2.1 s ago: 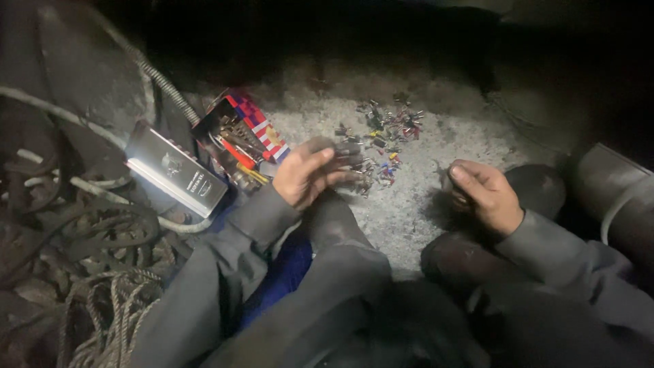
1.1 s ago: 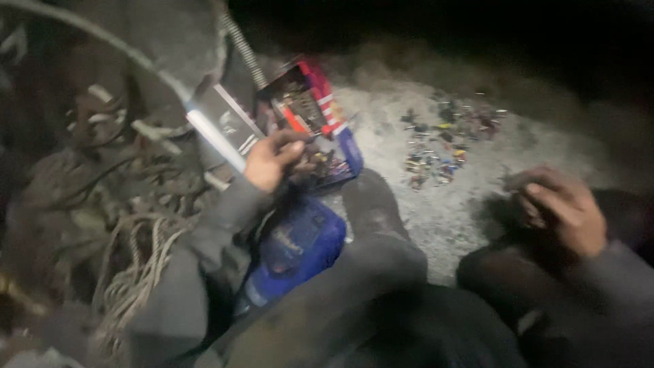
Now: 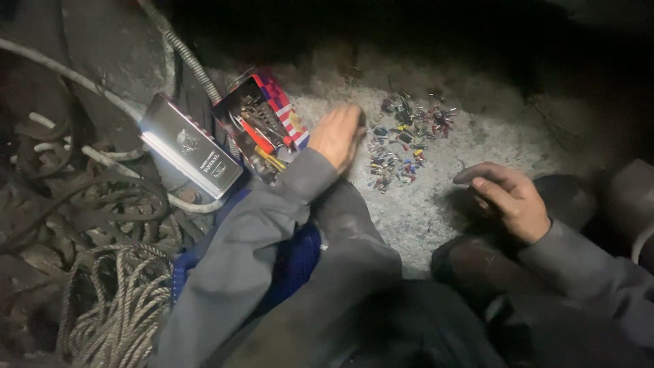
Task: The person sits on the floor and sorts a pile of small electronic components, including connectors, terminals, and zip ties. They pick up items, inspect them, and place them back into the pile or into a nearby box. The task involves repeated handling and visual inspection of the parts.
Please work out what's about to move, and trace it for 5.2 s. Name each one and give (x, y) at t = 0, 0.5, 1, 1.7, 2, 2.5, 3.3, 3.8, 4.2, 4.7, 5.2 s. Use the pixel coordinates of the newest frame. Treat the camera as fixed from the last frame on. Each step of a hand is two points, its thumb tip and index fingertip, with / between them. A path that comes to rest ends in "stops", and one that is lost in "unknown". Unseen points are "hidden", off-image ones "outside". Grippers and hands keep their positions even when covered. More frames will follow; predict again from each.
handful of small metal terminals: (478, 198) (477, 194) (477, 193) (460, 193) (458, 193) (446, 188) (447, 188) (447, 187) (447, 190) (444, 181) hidden
left hand: (361, 126)/(359, 114) (368, 113)/(365, 97) (289, 166)/(278, 150) (369, 125)/(361, 117) (367, 121)/(363, 117) (411, 172)/(402, 152) (384, 108)/(374, 98) (370, 120)/(360, 111) (377, 110)/(367, 109) (422, 161)/(416, 154) (413, 132)/(404, 126)
right hand: (477, 182)/(461, 180) (471, 178)/(455, 173) (476, 173)/(457, 175) (456, 173)/(443, 178) (452, 173)/(442, 181) (447, 153)/(441, 166) (446, 156)/(440, 173) (444, 157)/(439, 173) (446, 157)/(439, 175) (456, 151)/(438, 162) (483, 153)/(482, 159)

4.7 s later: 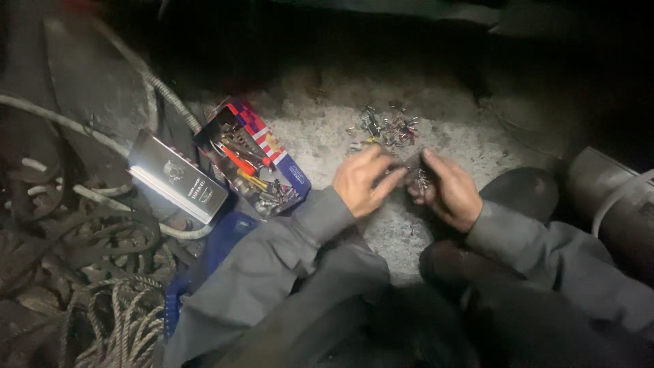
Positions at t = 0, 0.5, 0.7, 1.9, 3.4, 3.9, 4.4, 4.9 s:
handful of small metal terminals: (421, 182) hidden hidden (449, 192) (450, 186) (450, 189) (451, 186) (455, 186)
left hand: (396, 165)/(391, 159) (386, 138)/(378, 133) (412, 135)/(411, 120) (387, 117)/(391, 111) (338, 148)/(333, 137) (350, 122)/(344, 111) (360, 127)/(358, 110) (350, 158)/(357, 157)
right hand: (428, 152)/(414, 165) (455, 152)/(457, 158) (448, 149)/(452, 142) (449, 168)/(440, 178) (454, 159)/(443, 171) (453, 165)/(448, 181) (455, 162)/(445, 173) (457, 162)/(449, 171)

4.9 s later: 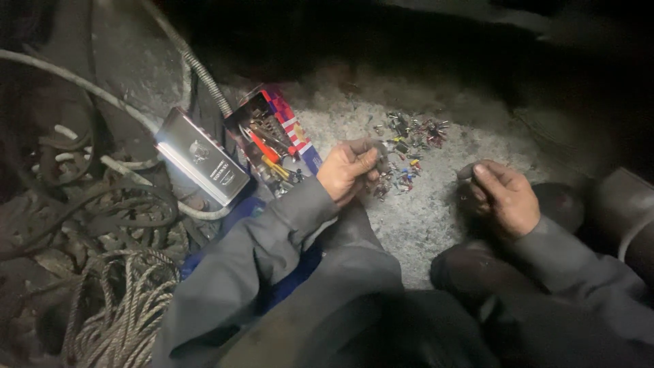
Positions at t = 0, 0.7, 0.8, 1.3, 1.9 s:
left hand: (376, 154)/(382, 154) (345, 118)/(333, 104) (357, 109)/(340, 95) (357, 127)/(363, 116) (369, 123)/(361, 108)

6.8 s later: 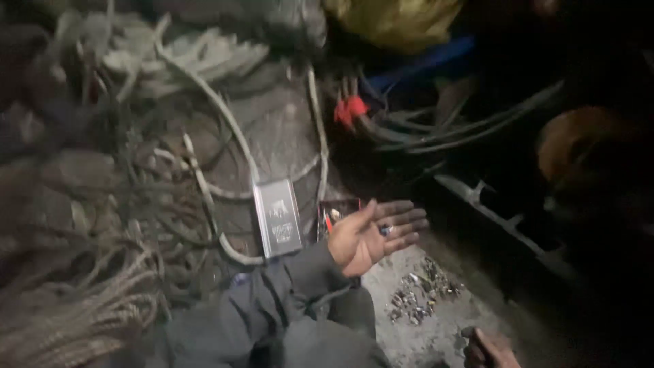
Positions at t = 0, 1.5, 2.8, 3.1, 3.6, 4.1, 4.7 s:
handful of small metal terminals: hidden (492, 355) (497, 363) (502, 356) (488, 357) (472, 364) outside
left hand: (371, 200)/(407, 205) (360, 265)/(404, 251) (346, 231)/(353, 208) (386, 250)/(390, 245) (450, 288)/(453, 301) outside/(488, 360) (478, 295)/(478, 284)
right hand: (479, 331)/(465, 334) (500, 331)/(480, 337) (502, 339)/outside (510, 334)/(492, 339) (510, 338)/(481, 330) (484, 338)/(459, 337) (493, 348)/(481, 365)

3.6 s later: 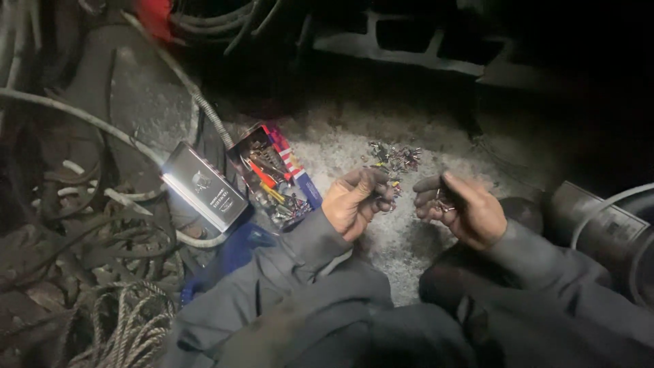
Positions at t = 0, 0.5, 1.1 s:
handful of small metal terminals: (442, 204) (434, 219) (452, 216)
left hand: (367, 168)/(386, 176) (432, 224)/(429, 213) (415, 151)/(409, 142)
right hand: (452, 173)/(426, 184) (433, 189)/(413, 202) (448, 191)/(445, 213)

